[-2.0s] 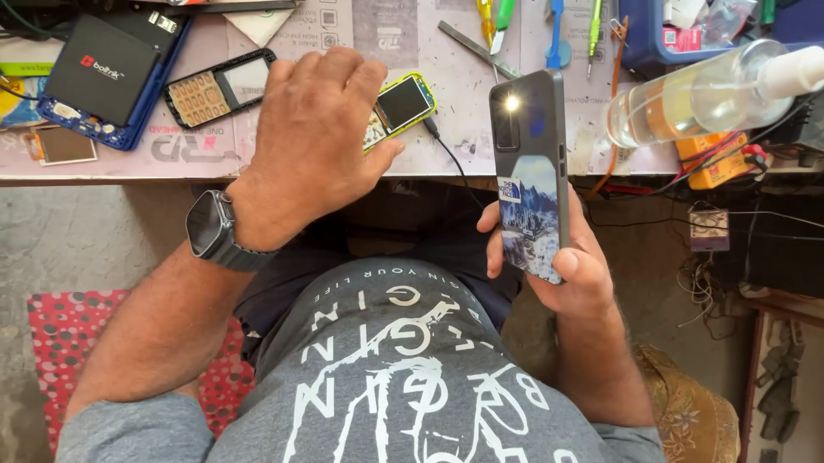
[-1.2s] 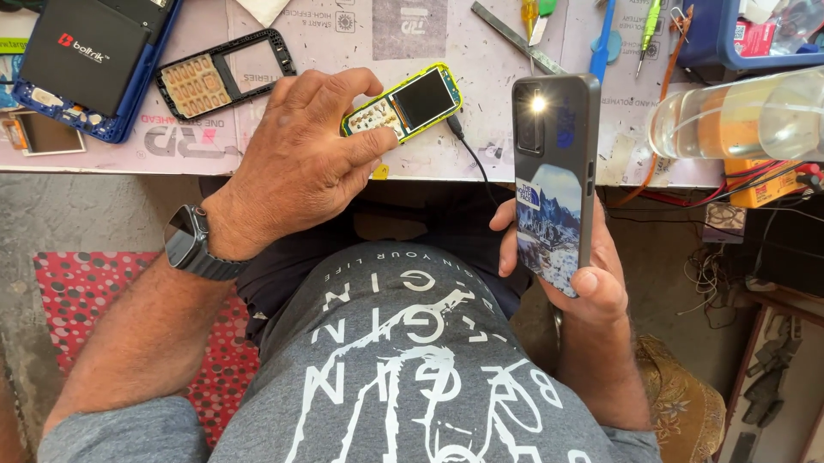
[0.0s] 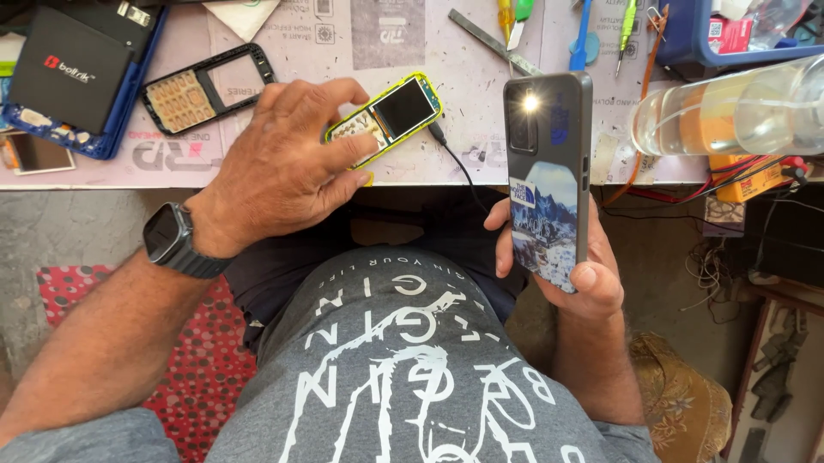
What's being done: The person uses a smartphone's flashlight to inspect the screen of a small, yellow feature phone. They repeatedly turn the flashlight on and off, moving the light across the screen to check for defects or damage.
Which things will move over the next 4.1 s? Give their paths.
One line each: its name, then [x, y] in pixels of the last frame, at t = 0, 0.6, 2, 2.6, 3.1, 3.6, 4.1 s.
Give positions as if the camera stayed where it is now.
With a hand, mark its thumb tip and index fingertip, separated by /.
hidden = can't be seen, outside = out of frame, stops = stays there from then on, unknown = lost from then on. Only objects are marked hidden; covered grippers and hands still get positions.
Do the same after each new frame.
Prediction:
grey smartphone with mountain-print case: [547, 181] [427, 435] outside outside outside outside outside
opened yellow feature phone: [384, 121] [322, 357] outside outside outside outside outside
left hand: [376, 184]/[388, 148] [316, 370]/[326, 338] outside outside outside outside outside
right hand: [590, 273]/[536, 177] outside/[424, 402] outside outside outside outside outside

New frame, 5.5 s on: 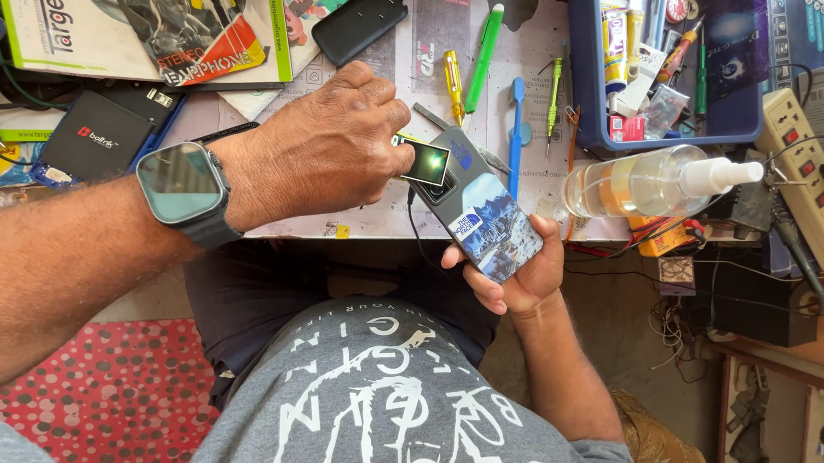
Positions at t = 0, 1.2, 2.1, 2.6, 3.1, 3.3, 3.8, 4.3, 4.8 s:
grey smartphone with mountain-print case: [475, 206] [501, 224] [475, 204] [472, 195] [490, 182] [490, 192] [487, 196] [486, 195] [495, 191]
opened yellow feature phone: [412, 158] [429, 167] [406, 147] [404, 140] [410, 113] [414, 122] stops
left hand: [383, 163]/[380, 157] [386, 171]/[445, 139] [371, 154]/[423, 117] [371, 151]/[419, 114] [372, 118]/[444, 78] [375, 130]/[444, 90] [375, 132]/[445, 95] [371, 135]/[441, 94] [373, 121]/[447, 90]
right hand: [538, 209]/[465, 203] [563, 222]/[484, 219] [544, 203]/[465, 203] [541, 191]/[458, 192] [554, 168]/[467, 158] [553, 182]/[469, 177] [546, 192]/[472, 181] [547, 186]/[463, 182] [567, 174]/[465, 188]

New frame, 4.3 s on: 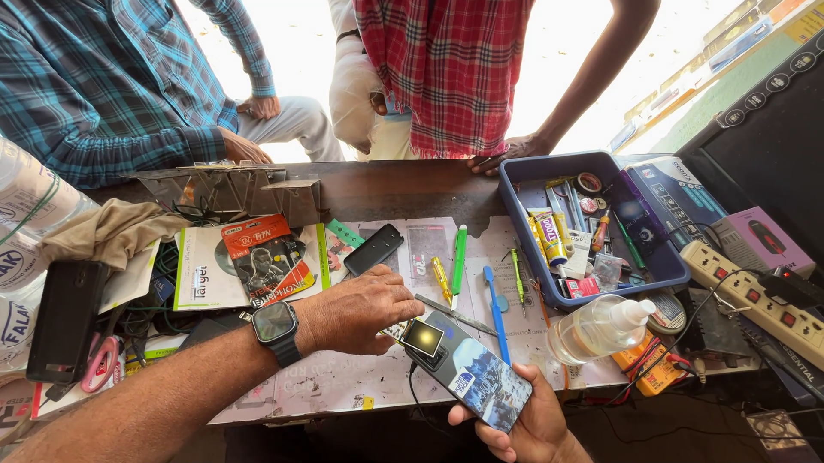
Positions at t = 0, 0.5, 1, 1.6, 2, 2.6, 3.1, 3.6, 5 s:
grey smartphone with mountain-print case: [470, 370] [468, 366] [465, 364] [461, 358] [464, 356] [468, 354] stops
opened yellow feature phone: [407, 332] [408, 333] [403, 330] [399, 324] [402, 321] [404, 317] stops
left hand: [386, 341]/[423, 311] [386, 332]/[424, 309] [385, 334]/[415, 310] [378, 330]/[405, 305] [384, 323]/[387, 324] [386, 326]/[384, 324] [383, 322]/[381, 320] [387, 322]/[398, 303] [396, 315]/[401, 297]
right hand: [511, 358]/[452, 363] [512, 347]/[448, 367] [514, 357]/[456, 363] [511, 350]/[453, 353] [515, 348]/[456, 354] [519, 346]/[460, 352] [519, 344]/[460, 350] stops

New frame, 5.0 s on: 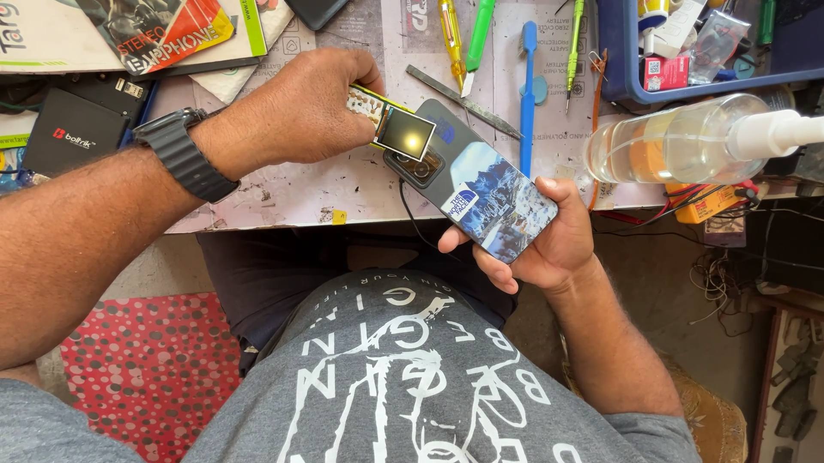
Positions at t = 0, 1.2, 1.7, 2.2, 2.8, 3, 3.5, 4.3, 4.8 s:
grey smartphone with mountain-print case: [472, 181] [473, 192] [469, 196] [474, 200] [476, 195] [474, 192] stops
opened yellow feature phone: [381, 122] [394, 138] [392, 148] [397, 152] [400, 147] [395, 146] stops
left hand: [373, 124]/[381, 95] [381, 137]/[384, 111] [384, 114]/[394, 117] [380, 122]/[392, 122] [384, 119]/[396, 111] [383, 116]/[396, 108] [373, 113]/[384, 110] stops
right hand: [545, 175]/[463, 181] [541, 187]/[464, 191] [535, 192]/[461, 194] [539, 197]/[466, 195] [543, 191]/[469, 189] [541, 189]/[466, 188] [536, 188]/[461, 190] stops

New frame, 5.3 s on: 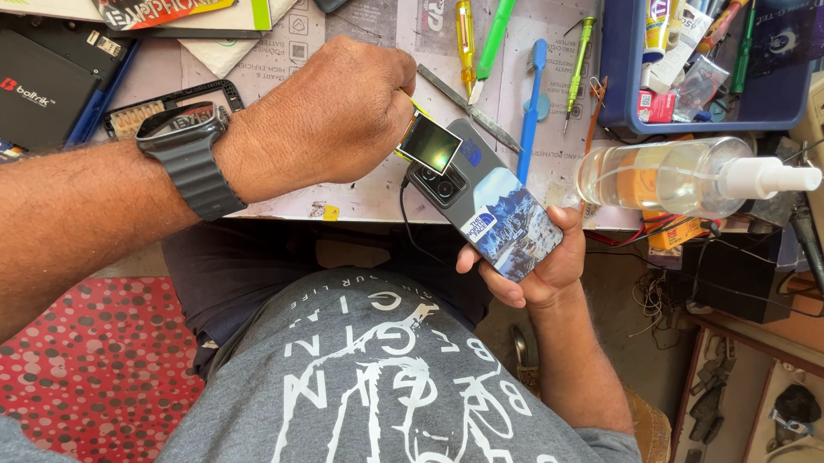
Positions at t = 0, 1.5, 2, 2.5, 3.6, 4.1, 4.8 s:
grey smartphone with mountain-print case: [485, 202] [507, 203] [512, 204] [514, 201] stops
opened yellow feature phone: [412, 134] [430, 122] [438, 122] [442, 119] [442, 121] [447, 129] [440, 132]
left hand: [395, 99]/[402, 95] [421, 78]/[427, 86] [445, 141]/[402, 88] [455, 151]/[400, 75] [457, 152]/[400, 81] [423, 131]/[399, 83] [418, 125]/[409, 97]
right hand: [559, 202]/[482, 190] [581, 197]/[497, 194] [591, 204]/[496, 202] [590, 201]/[501, 200] [587, 202]/[498, 195] [590, 203]/[505, 198] [594, 204]/[507, 195]

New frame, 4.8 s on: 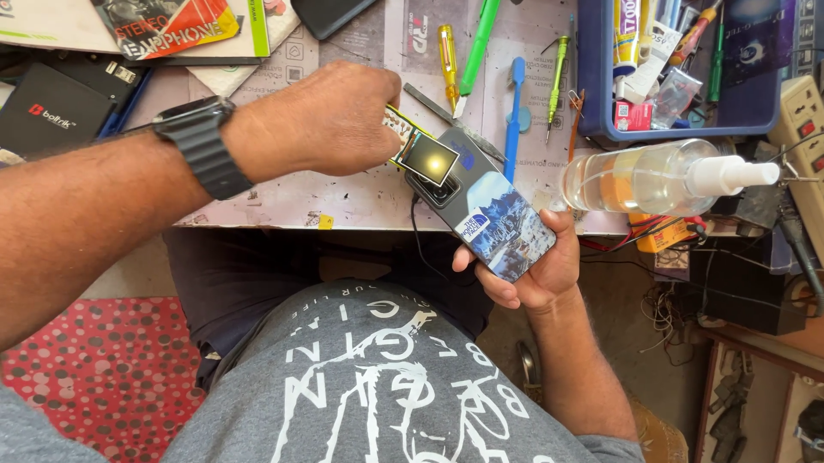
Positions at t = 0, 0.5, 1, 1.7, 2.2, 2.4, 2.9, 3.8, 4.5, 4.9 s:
grey smartphone with mountain-print case: [483, 206] [484, 203] [491, 202] [492, 203] [484, 203] [479, 202] [479, 205] [480, 208] [483, 212] [522, 245]
opened yellow feature phone: [406, 144] [411, 140] [418, 141] [421, 144] [413, 144] [408, 145] [408, 148] [410, 151] [400, 151] [381, 167]
left hand: [383, 138]/[377, 114] [405, 137]/[393, 108] [410, 140]/[395, 109] [403, 148]/[392, 121] [398, 126]/[380, 117] [392, 127]/[377, 116] [400, 119]/[382, 116] [403, 118]/[382, 120] [388, 114]/[380, 124] [360, 138]/[362, 147]
right hand: [552, 206]/[472, 200] [554, 204]/[474, 200] [559, 204]/[481, 200] [559, 204]/[481, 201] [554, 203]/[473, 201] [551, 202]/[470, 198] [550, 200]/[469, 199] [549, 205]/[472, 202] [550, 214]/[477, 210] [597, 258]/[521, 228]

